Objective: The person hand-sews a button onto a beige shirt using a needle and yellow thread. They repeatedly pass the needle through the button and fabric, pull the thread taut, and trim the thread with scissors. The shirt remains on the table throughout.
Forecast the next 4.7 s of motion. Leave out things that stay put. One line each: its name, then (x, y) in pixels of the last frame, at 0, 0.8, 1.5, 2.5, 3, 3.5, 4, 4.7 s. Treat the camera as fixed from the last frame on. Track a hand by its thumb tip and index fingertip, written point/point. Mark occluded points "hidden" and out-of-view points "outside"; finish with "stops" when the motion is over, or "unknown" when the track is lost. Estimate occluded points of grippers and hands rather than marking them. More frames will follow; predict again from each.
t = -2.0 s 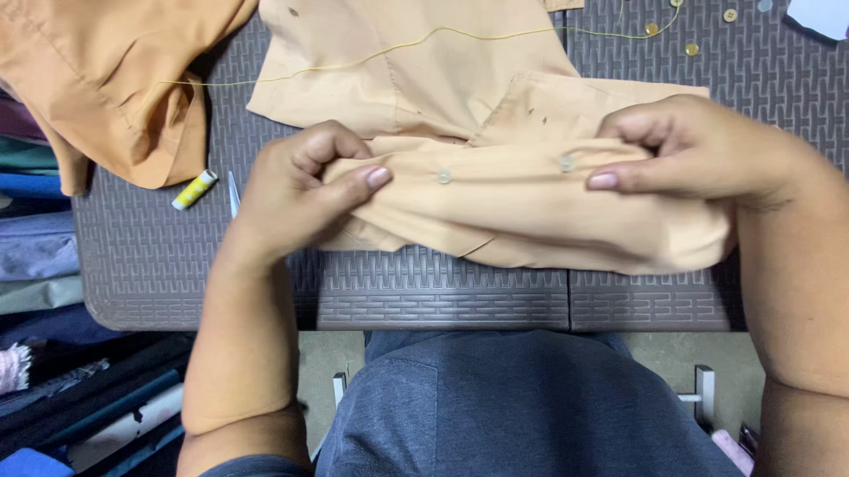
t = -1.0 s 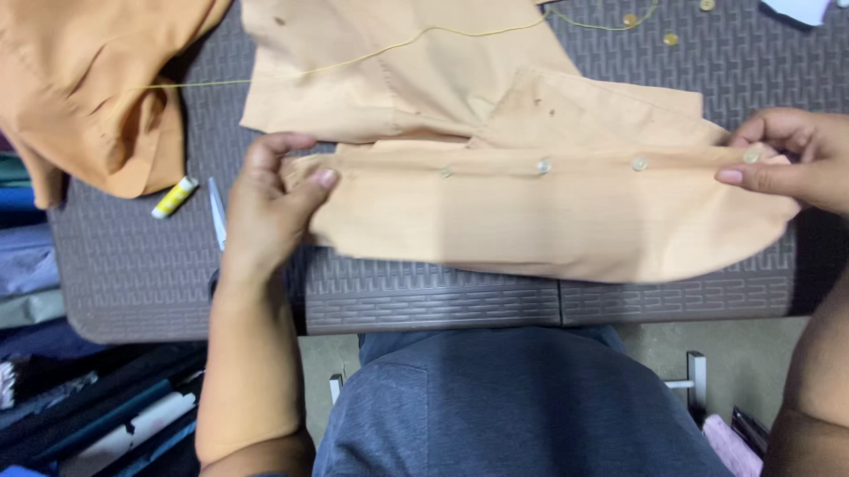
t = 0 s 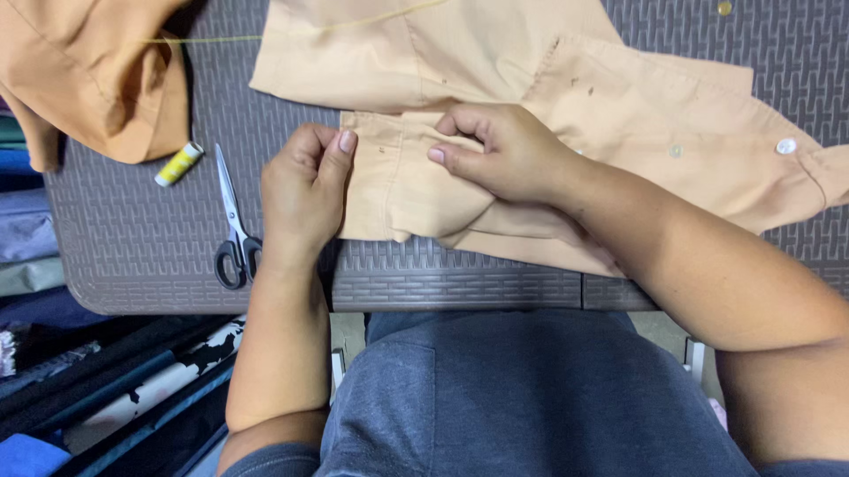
beige shirt: (531, 119) (571, 133) (535, 115) (539, 134) (540, 89) (535, 96) (508, 104) (501, 112)
left hand: (348, 140)/(342, 150) (452, 115)/(468, 66) (461, 347)/(505, 313) (410, 133)/(392, 116) (425, 128)/(407, 86) (447, 244)/(451, 201) (433, 189)/(435, 175) (408, 158)/(399, 148)
right hand: (433, 158)/(436, 158) (433, 163)/(432, 156) (439, 174)/(438, 160) (445, 160)/(436, 149) (447, 128)/(440, 124) (476, 138)/(491, 130) (468, 169)/(482, 176) (458, 188)/(462, 177)

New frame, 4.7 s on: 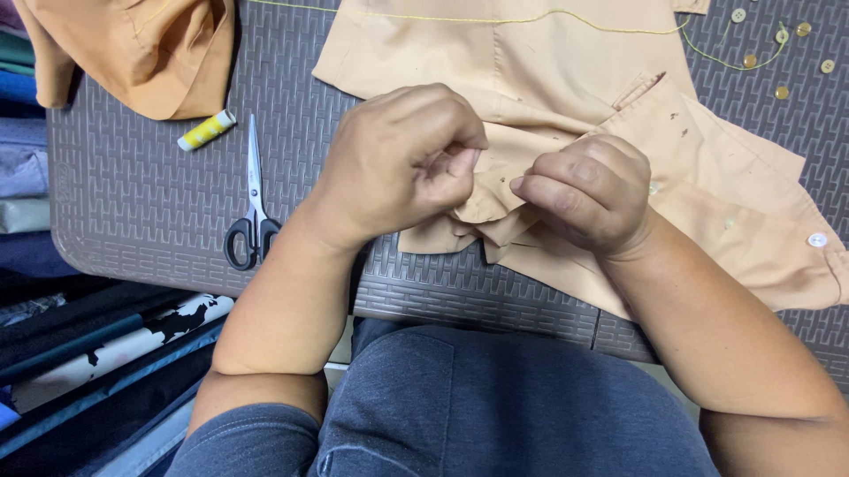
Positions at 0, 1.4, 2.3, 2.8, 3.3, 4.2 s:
beige shirt: (577, 126) (575, 122) (565, 142) (565, 137) (569, 129) (553, 130)
left hand: (472, 154)/(468, 143) (491, 225)/(486, 156) (493, 155)/(495, 141) (474, 125)/(472, 109) (512, 212)/(517, 188) (493, 159)/(486, 152)
right hand: (508, 193)/(517, 183) (519, 164)/(525, 153) (531, 143)/(518, 136) (518, 156)/(516, 142) (533, 147)/(545, 153) (508, 164)/(516, 174)

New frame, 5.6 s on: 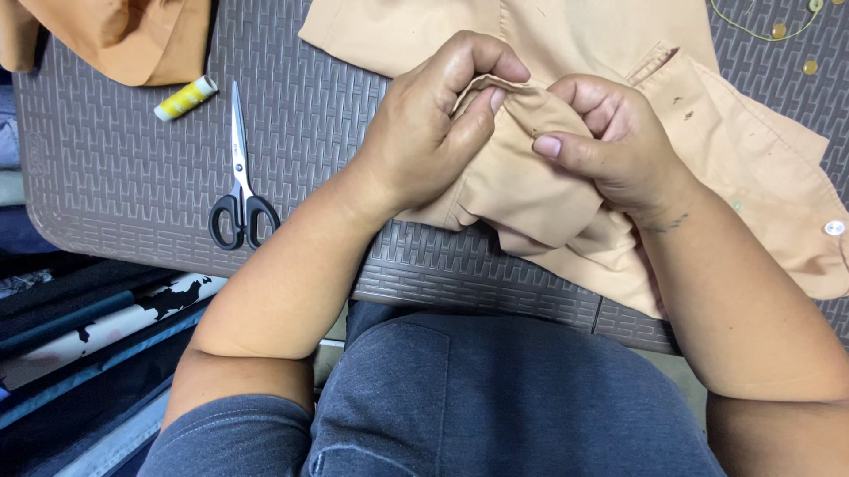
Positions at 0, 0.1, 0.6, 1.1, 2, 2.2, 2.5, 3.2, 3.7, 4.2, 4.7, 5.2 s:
beige shirt: (577, 119) (578, 120) (578, 123) (582, 123) (574, 128) (574, 132) (570, 128) (569, 135) (571, 135) (587, 136) (581, 134) (573, 132)
left hand: (498, 92)/(506, 72) (500, 95)/(509, 68) (496, 93)/(505, 68) (496, 92)/(505, 64) (519, 122)/(514, 115) (512, 115)/(519, 94) (456, 66)/(451, 50) (505, 120)/(512, 106) (510, 111)/(516, 88) (507, 112)/(497, 91) (511, 112)/(507, 94) (492, 103)/(494, 75)
right hand: (544, 139)/(537, 123) (543, 140)/(534, 127) (548, 140)/(525, 126) (550, 134)/(526, 127) (534, 115)/(532, 116) (532, 115)/(533, 119) (537, 111)/(532, 110) (529, 117)/(526, 112) (531, 111)/(529, 112) (523, 114)/(512, 99) (527, 109)/(518, 100) (521, 137)/(525, 127)

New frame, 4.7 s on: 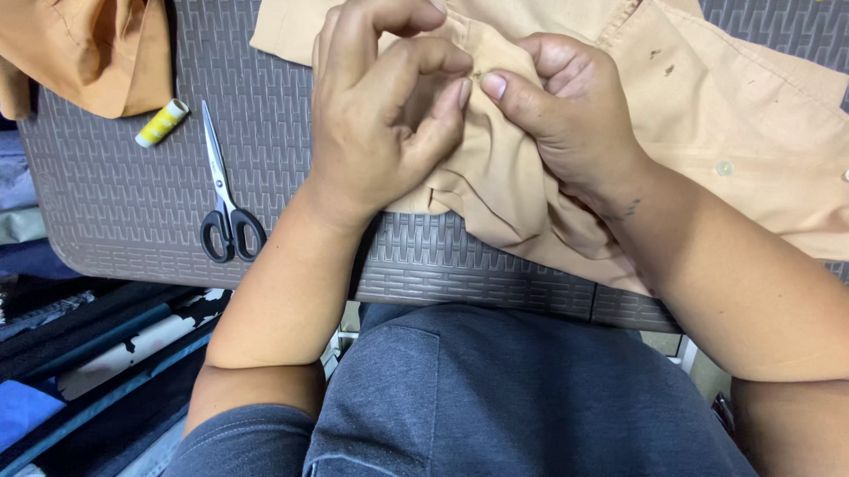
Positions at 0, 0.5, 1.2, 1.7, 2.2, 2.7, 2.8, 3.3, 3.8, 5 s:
beige shirt: (550, 99) (540, 98) (535, 75) (523, 83) (533, 78) (533, 79) (532, 81) (581, 57) (634, 23) (658, 67)
small translucent button: hidden hidden hidden hidden hidden hidden hidden hidden outside (753, 24)
left hand: (464, 83)/(454, 64) (443, 76)/(440, 44) (474, 117)/(475, 100) (473, 136)/(460, 121) (448, 119)/(430, 107) (435, 97)/(437, 86) (410, 76)/(403, 65) (458, 131)/(453, 79) (476, 47)/(490, 21) unknown
right hand: (492, 77)/(483, 67) (488, 109)/(491, 97) (513, 107)/(538, 118) (484, 160)/(499, 143) (485, 169)/(497, 146) (491, 146)/(493, 143) (490, 149)/(489, 149) (513, 105)/(513, 81) (522, 118)/(506, 109) (518, 112)/(501, 79)

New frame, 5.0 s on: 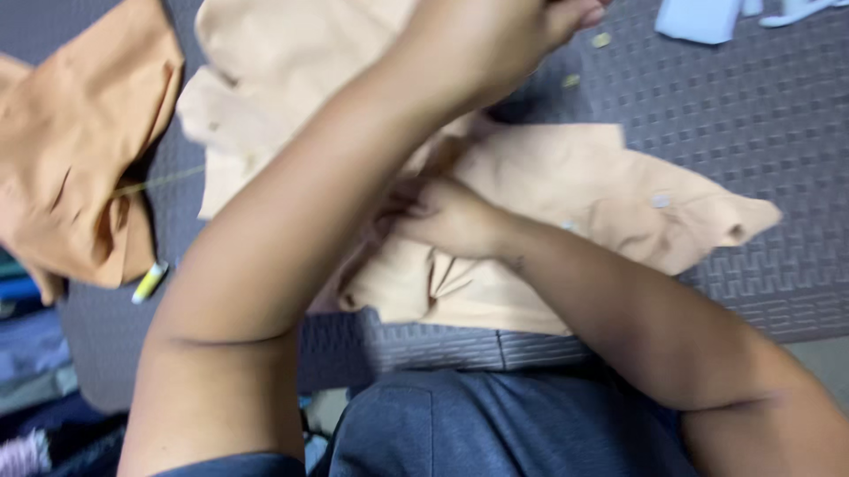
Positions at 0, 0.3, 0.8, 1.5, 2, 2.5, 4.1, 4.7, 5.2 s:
beige shirt: (471, 172) (435, 171) (400, 175) (402, 180) (399, 172) (395, 168) (464, 174) (402, 157) (400, 154)
small translucent button: (380, 177) (329, 215) (371, 208) hidden hidden hidden hidden hidden hidden
long yellow thread: (166, 179) (166, 179) (166, 179) (166, 179) (166, 179) (166, 179) hidden (275, 128) (260, 135)
right hand: (386, 223)/(374, 206) (397, 214)/(389, 206) (395, 201)/(391, 198) (388, 201)/(386, 195) (386, 203)/(387, 195) (389, 201)/(388, 194) (379, 215)/(385, 198) (364, 225)/(369, 209) (365, 211)/(370, 196)

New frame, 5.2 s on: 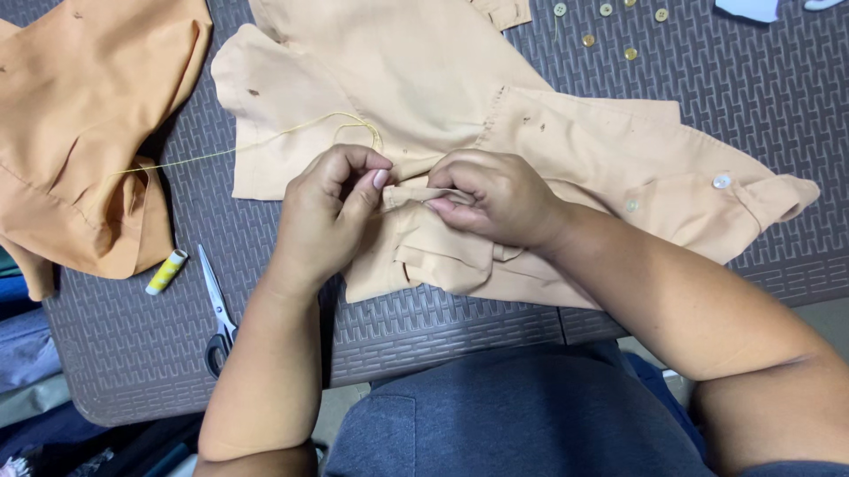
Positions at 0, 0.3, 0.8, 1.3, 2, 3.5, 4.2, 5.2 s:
beige shirt: (471, 146) (459, 150) (415, 157) (410, 164) (429, 165) (450, 166) (453, 166) (428, 163)
small translucent button: hidden hidden hidden hidden hidden (429, 206) (431, 199) (421, 185)
sewing needle: (394, 182) (392, 187) (409, 245) (407, 248) (412, 244) hidden (396, 161) hidden
long yellow thread: (312, 123) (302, 132) (237, 158) (226, 176) (240, 171) (195, 179) (245, 169) (223, 169)
left hand: (379, 175)/(380, 169) (374, 188)/(379, 182) (395, 248)/(395, 235) (394, 253)/(393, 237) (398, 248)/(404, 234) (330, 201)/(327, 193) (383, 163)/(376, 154) (371, 184)/(381, 181)
right hand: (429, 207)/(435, 191) (425, 199)/(431, 185) (440, 254)/(431, 250) (434, 256)/(440, 239) (444, 250)/(439, 237) (439, 201)/(437, 201) (439, 192)/(445, 189) (428, 194)/(424, 184)

